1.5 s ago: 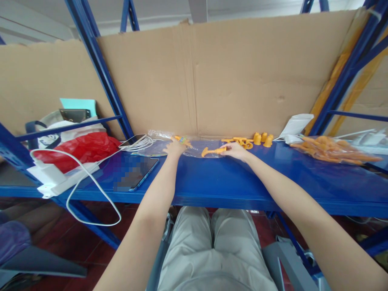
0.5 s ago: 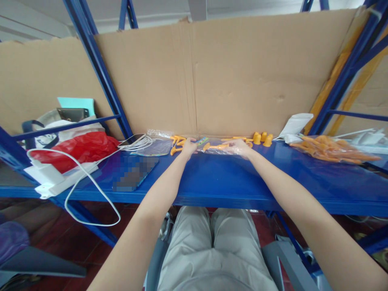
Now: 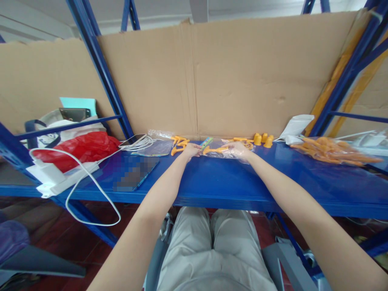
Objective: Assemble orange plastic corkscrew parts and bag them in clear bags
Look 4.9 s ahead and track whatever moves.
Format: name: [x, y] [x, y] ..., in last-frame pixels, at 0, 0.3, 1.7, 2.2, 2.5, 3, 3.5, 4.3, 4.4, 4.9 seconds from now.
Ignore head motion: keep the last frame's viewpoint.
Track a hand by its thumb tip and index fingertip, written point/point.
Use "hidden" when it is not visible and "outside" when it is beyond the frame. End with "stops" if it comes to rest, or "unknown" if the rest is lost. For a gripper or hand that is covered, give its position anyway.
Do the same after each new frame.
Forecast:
clear plastic bag with printed header: [223, 149] [223, 150] [220, 151] [220, 154] [219, 155] [217, 153] [215, 153] hidden hidden hidden
orange plastic corkscrew: [215, 150] [215, 151] [211, 156] [212, 161] [212, 163] [207, 161] stops
orange plastic corkscrew: hidden hidden hidden hidden hidden [233, 146] [233, 147] [232, 146] [232, 146] [242, 133]
left hand: [201, 151]/[204, 148] [205, 151]/[206, 148] [199, 148]/[199, 145] [212, 147]/[214, 138] [215, 148]/[216, 139] [209, 146]/[207, 139] [207, 146]/[205, 139] unknown
right hand: [221, 152]/[219, 149] [221, 152]/[218, 149] [221, 158]/[219, 153] [219, 158]/[216, 154] [218, 159]/[215, 155] [242, 140]/[239, 141] [234, 150]/[226, 142] unknown

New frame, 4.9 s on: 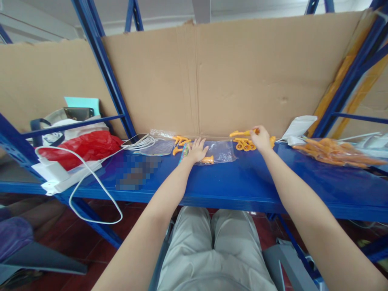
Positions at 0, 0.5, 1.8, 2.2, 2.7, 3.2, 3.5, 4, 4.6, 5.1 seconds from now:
orange plastic corkscrew: [244, 133] [239, 146] [216, 153] stops
right hand: [251, 132]/[250, 129] [244, 137]/[241, 137] [219, 149]/[222, 152] [219, 150]/[222, 152] [219, 152]/[221, 151] [221, 154]/[219, 151] [223, 152]/[222, 148] [248, 138]/[245, 133] [246, 149]/[243, 147] [248, 150]/[243, 148]

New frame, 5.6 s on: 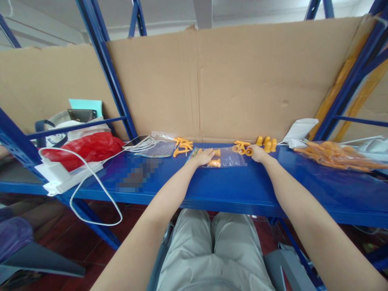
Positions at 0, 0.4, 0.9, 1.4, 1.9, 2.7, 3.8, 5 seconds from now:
orange plastic corkscrew: [250, 151] [249, 147] [246, 142] [242, 152] [242, 153] [246, 157] [228, 150] [226, 153]
right hand: [251, 155]/[244, 151] [251, 151]/[245, 146] [246, 145]/[245, 143] [241, 156]/[239, 152] [239, 156]/[241, 154] [241, 159]/[243, 155] [233, 154]/[232, 154] [232, 153]/[229, 155]

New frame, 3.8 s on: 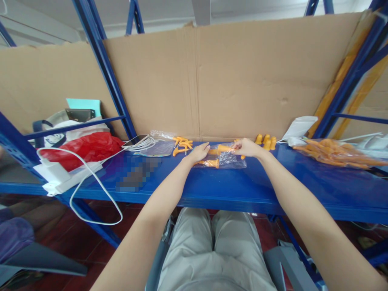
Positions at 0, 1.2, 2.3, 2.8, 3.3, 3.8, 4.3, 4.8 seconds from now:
orange plastic corkscrew: [228, 149] [225, 152] [226, 152] [224, 151] [222, 149] [220, 148] [218, 149] [217, 151]
left hand: [209, 146]/[209, 143] [212, 150]/[213, 146] [214, 151]/[216, 148] [213, 150]/[214, 143] [212, 148]/[212, 141] [208, 146]/[209, 140] [206, 148]/[208, 143] [205, 151]/[208, 152]
right hand: [233, 153]/[232, 153] [231, 151]/[228, 153] [232, 148]/[236, 152] [229, 147]/[232, 154] [228, 146]/[228, 151] [224, 149]/[223, 151] [223, 152]/[222, 154] [219, 156]/[220, 156]

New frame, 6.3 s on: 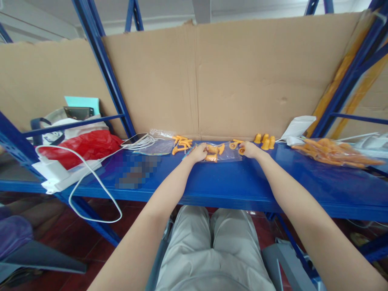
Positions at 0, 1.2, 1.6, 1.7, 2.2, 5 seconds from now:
orange plastic corkscrew: [242, 150] [233, 152] [224, 153] [224, 153] [222, 152] [218, 150]
left hand: [204, 151]/[209, 152] [205, 145]/[207, 145] [204, 143]/[208, 144] [204, 143]/[207, 143] [202, 142]/[205, 146] [203, 148]/[206, 146]
right hand: [243, 151]/[236, 149] [229, 155]/[230, 156] [222, 157]/[220, 156] [222, 156]/[219, 154] [226, 147]/[224, 143] [227, 158]/[230, 161]

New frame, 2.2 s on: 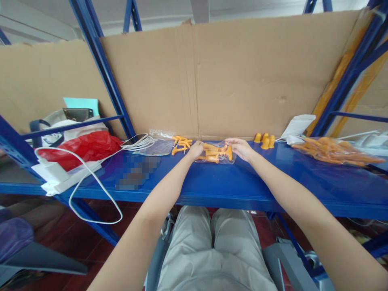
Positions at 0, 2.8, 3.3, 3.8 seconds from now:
left hand: [202, 142]/[205, 146] [202, 148]/[206, 146] [207, 150]/[211, 147] [206, 150]/[210, 146]
right hand: [226, 146]/[223, 142] [227, 157]/[230, 160] [241, 144]/[237, 143] [237, 151]/[230, 141]

